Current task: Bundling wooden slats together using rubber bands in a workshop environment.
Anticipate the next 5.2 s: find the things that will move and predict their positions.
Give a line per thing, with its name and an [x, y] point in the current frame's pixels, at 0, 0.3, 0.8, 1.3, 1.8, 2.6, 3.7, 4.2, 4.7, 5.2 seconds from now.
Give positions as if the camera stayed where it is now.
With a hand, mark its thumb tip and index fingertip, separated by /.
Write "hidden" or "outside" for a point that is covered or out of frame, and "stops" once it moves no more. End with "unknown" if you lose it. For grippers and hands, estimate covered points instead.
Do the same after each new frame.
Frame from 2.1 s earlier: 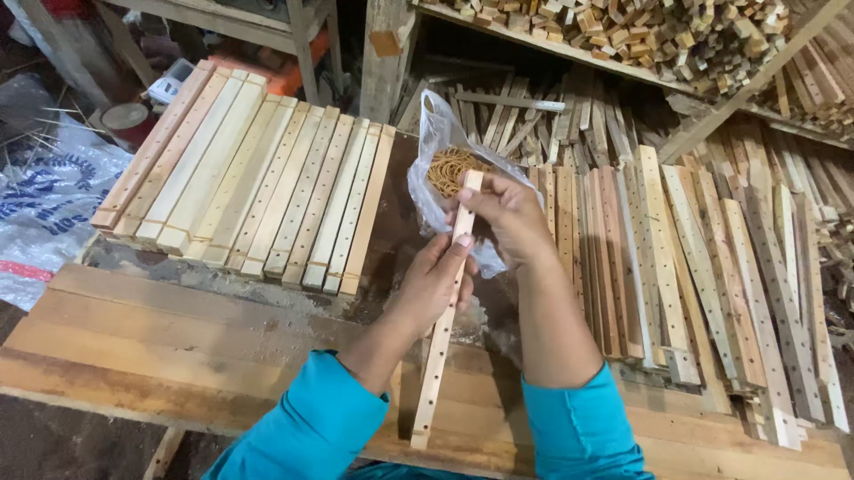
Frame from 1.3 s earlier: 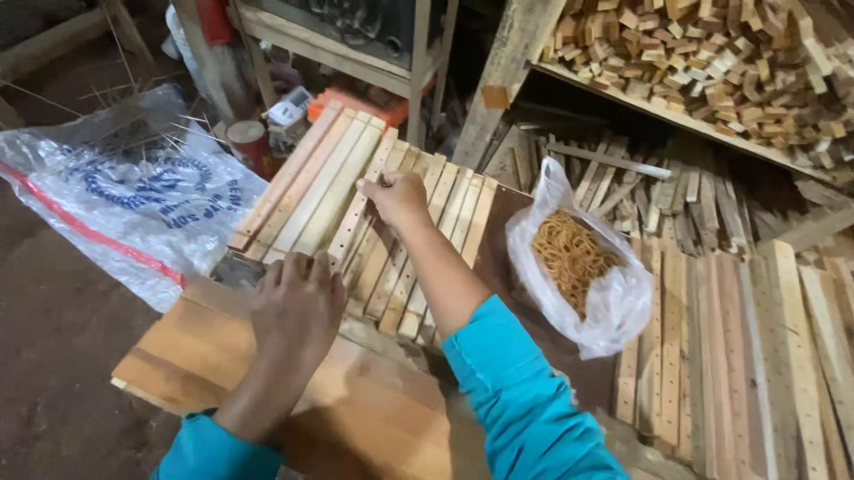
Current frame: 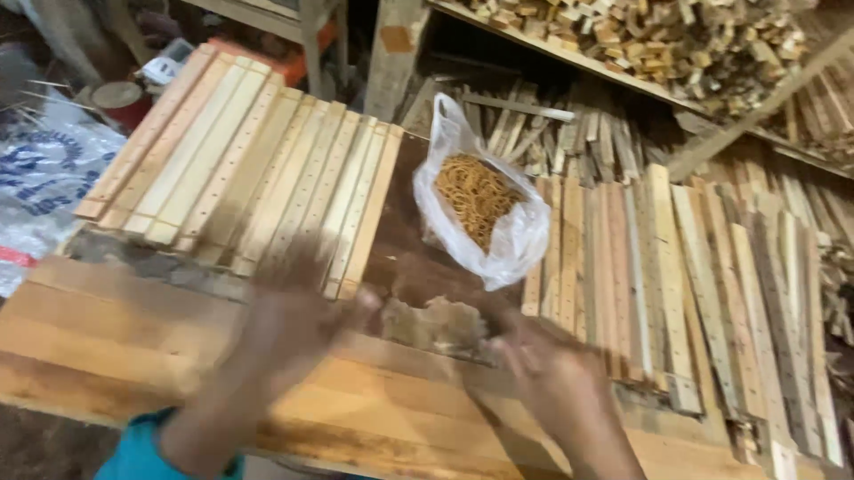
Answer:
pale drilled wooden slat: [667, 273] [667, 273] [678, 264] [550, 295] [562, 285] [529, 273] [530, 293] [525, 294] [530, 277] [522, 242]
pale drilled wooden slat: [706, 293] [706, 293] [706, 293] [706, 293] [706, 293] [706, 293] [706, 293] [715, 295] [604, 248] [545, 245]
tan drilled wooden slat: hidden hidden hidden [775, 324] [771, 320] [589, 279] [647, 304] [617, 291] stops
left hand: [372, 303]/[315, 239] [589, 383]/[595, 343] [599, 345]/[602, 337] [571, 317]/[569, 293] [571, 306]/[582, 317] [555, 294]/[562, 292] [550, 308]/[546, 307] [544, 307]/[544, 307] [547, 295]/[555, 297] [546, 271]/[546, 274]
right hand: [497, 344]/[484, 300] [642, 348]/[675, 336] [698, 353]/[712, 345] [718, 445]/[748, 441] outside [590, 403]/[595, 393] [626, 366]/[642, 359] [716, 382]/[752, 374] [631, 385]/[632, 372] [538, 389]/[544, 358]

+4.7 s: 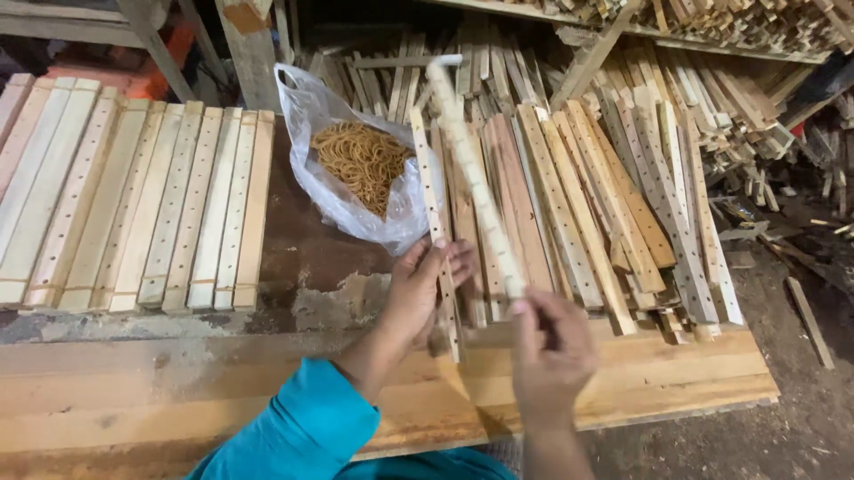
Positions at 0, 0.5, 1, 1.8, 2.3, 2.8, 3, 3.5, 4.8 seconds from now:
pale drilled wooden slat: [435, 232] [409, 200] [382, 210] [392, 218] [311, 270] [336, 300] [341, 306] stops
pale drilled wooden slat: [478, 184] [421, 198] [396, 210] [406, 216] [323, 266] [344, 299] [344, 305] [342, 314] [345, 312]
left hand: [440, 245]/[450, 245] [422, 222]/[427, 225] [391, 209]/[408, 210] [402, 218]/[416, 224] [297, 176]/[315, 199] [318, 207]/[336, 223] [328, 208]/[342, 226] [352, 212]/[365, 231] [361, 220]/[358, 232]
right hand: [526, 308]/[526, 296] [444, 337]/[448, 306] [423, 353]/[434, 316] [434, 349]/[438, 324] [386, 388]/[383, 365] [384, 184]/[379, 187] [379, 164]/[376, 159] [382, 156]/[367, 128] [363, 214]/[357, 221]

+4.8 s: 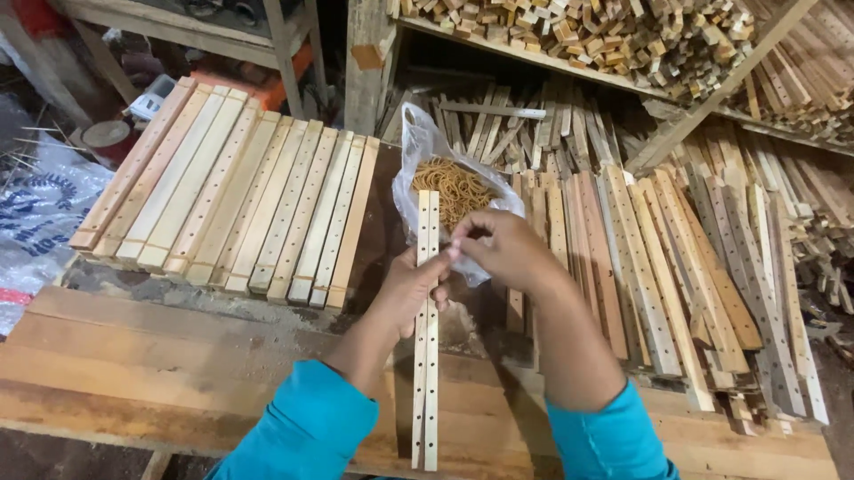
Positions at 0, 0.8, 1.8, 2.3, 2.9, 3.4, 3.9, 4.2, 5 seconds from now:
pale drilled wooden slat: [420, 329] [416, 323] [409, 320] [420, 311] stops
pale drilled wooden slat: [432, 329] [429, 323] [421, 320] [433, 310] stops
left hand: [454, 248]/[446, 258] [446, 254]/[433, 259] [422, 220]/[432, 249] [428, 223]/[436, 248] [443, 228]/[450, 255] stops
right hand: [464, 243]/[456, 249] [462, 235]/[460, 246] [441, 197]/[457, 226] [449, 178]/[457, 160] [418, 177]/[414, 166] [402, 187]/[400, 169] [420, 182]/[403, 153] [411, 193]/[397, 163] [422, 187]/[412, 159]

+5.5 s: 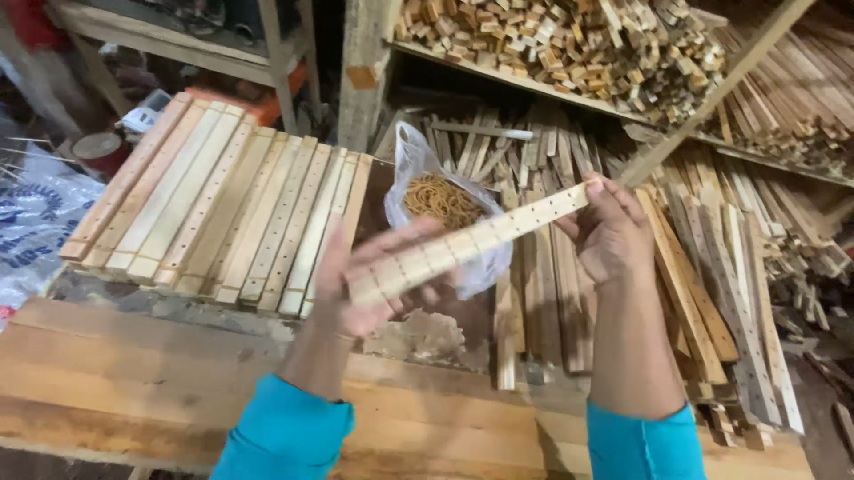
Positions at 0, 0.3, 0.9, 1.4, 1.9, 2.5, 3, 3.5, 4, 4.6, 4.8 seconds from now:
pale drilled wooden slat: [467, 240] [395, 249] [389, 289] [422, 344] [428, 346] [421, 355] [419, 344] [423, 332] [423, 352] [429, 356] [430, 356]
pale drilled wooden slat: [471, 251] [389, 261] [380, 297] [411, 343] [418, 345] [411, 354] [407, 344] [412, 332] [417, 352] [424, 356] [424, 355]
left hand: [339, 221]/[444, 227] [326, 207]/[342, 205] [331, 210]/[350, 214] [410, 237]/[428, 261] [423, 249]/[440, 271] [441, 254]/[454, 278] [416, 238]/[433, 253] [416, 236]/[425, 240] [444, 256]/[448, 248] [457, 266]/[454, 259] [460, 263]/[456, 262]
right hand: [596, 184]/[591, 173] [515, 323]/[501, 293] [457, 422]/[460, 366] [436, 228]/[438, 224] [467, 191]/[465, 178] [442, 224]/[441, 186] [459, 207]/[465, 239] [461, 208]/[472, 185] [436, 214]/[434, 203] [443, 239]/[437, 228] [458, 237]/[459, 208]

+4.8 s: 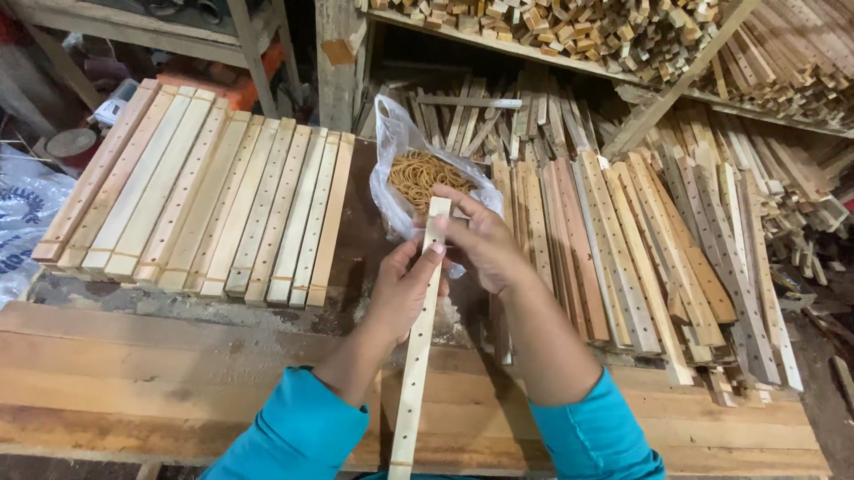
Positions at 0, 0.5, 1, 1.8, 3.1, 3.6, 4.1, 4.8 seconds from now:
pale drilled wooden slat: [420, 339] [420, 339] [422, 341] [400, 294] [199, 190] stops
pale drilled wooden slat: [415, 339] [415, 339] [417, 341] [391, 297] [209, 192] stops
light brown drilled wooden slat: [500, 317] [500, 317] [500, 317] [500, 317] [500, 317] [500, 317] [500, 317] [511, 281]
left hand: [446, 243]/[444, 242] [448, 246]/[443, 247] [451, 252]/[447, 248] [359, 218]/[368, 213] [146, 295]/[148, 255] [152, 291]/[153, 255] [200, 299]/[174, 248] [514, 329]/[513, 326]
right hand: [442, 216]/[443, 186] [452, 198]/[434, 190] [443, 215]/[434, 190] [396, 340]/[415, 302] [177, 212]/[212, 209] [180, 212]/[210, 215] [202, 207]/[221, 198] [522, 343]/[516, 318]

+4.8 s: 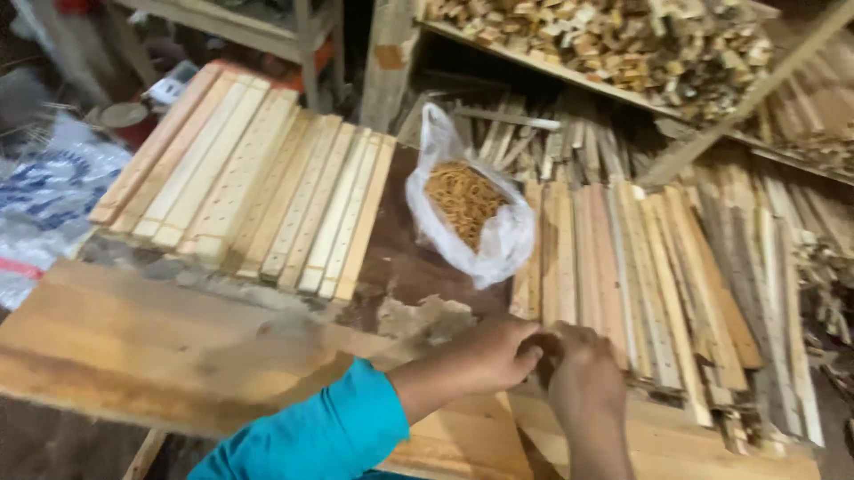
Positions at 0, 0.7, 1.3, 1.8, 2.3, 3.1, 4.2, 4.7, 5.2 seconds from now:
tan drilled wooden slat: [564, 267] [575, 283] [585, 269] [546, 269] [493, 272] [446, 286] [449, 304] [449, 305] [446, 299]
light brown drilled wooden slat: [528, 296] [537, 284] [568, 262] [532, 266] [482, 270] [437, 285] [438, 303] [439, 305] [436, 298]
left hand: [538, 350]/[537, 347] [546, 340]/[526, 334] [544, 334]/[542, 309] [537, 307]/[542, 299] [501, 267]/[502, 261] [462, 239]/[466, 233] [466, 250]/[456, 265] [467, 256]/[438, 250] [451, 243]/[447, 248]
right hand: [544, 365]/[541, 339] [564, 381]/[574, 361] [533, 394]/[560, 357] [519, 403]/[537, 357] [490, 411]/[495, 360] [453, 396]/[455, 364] [488, 219]/[492, 230] [471, 214]/[470, 210] [483, 224]/[481, 220]

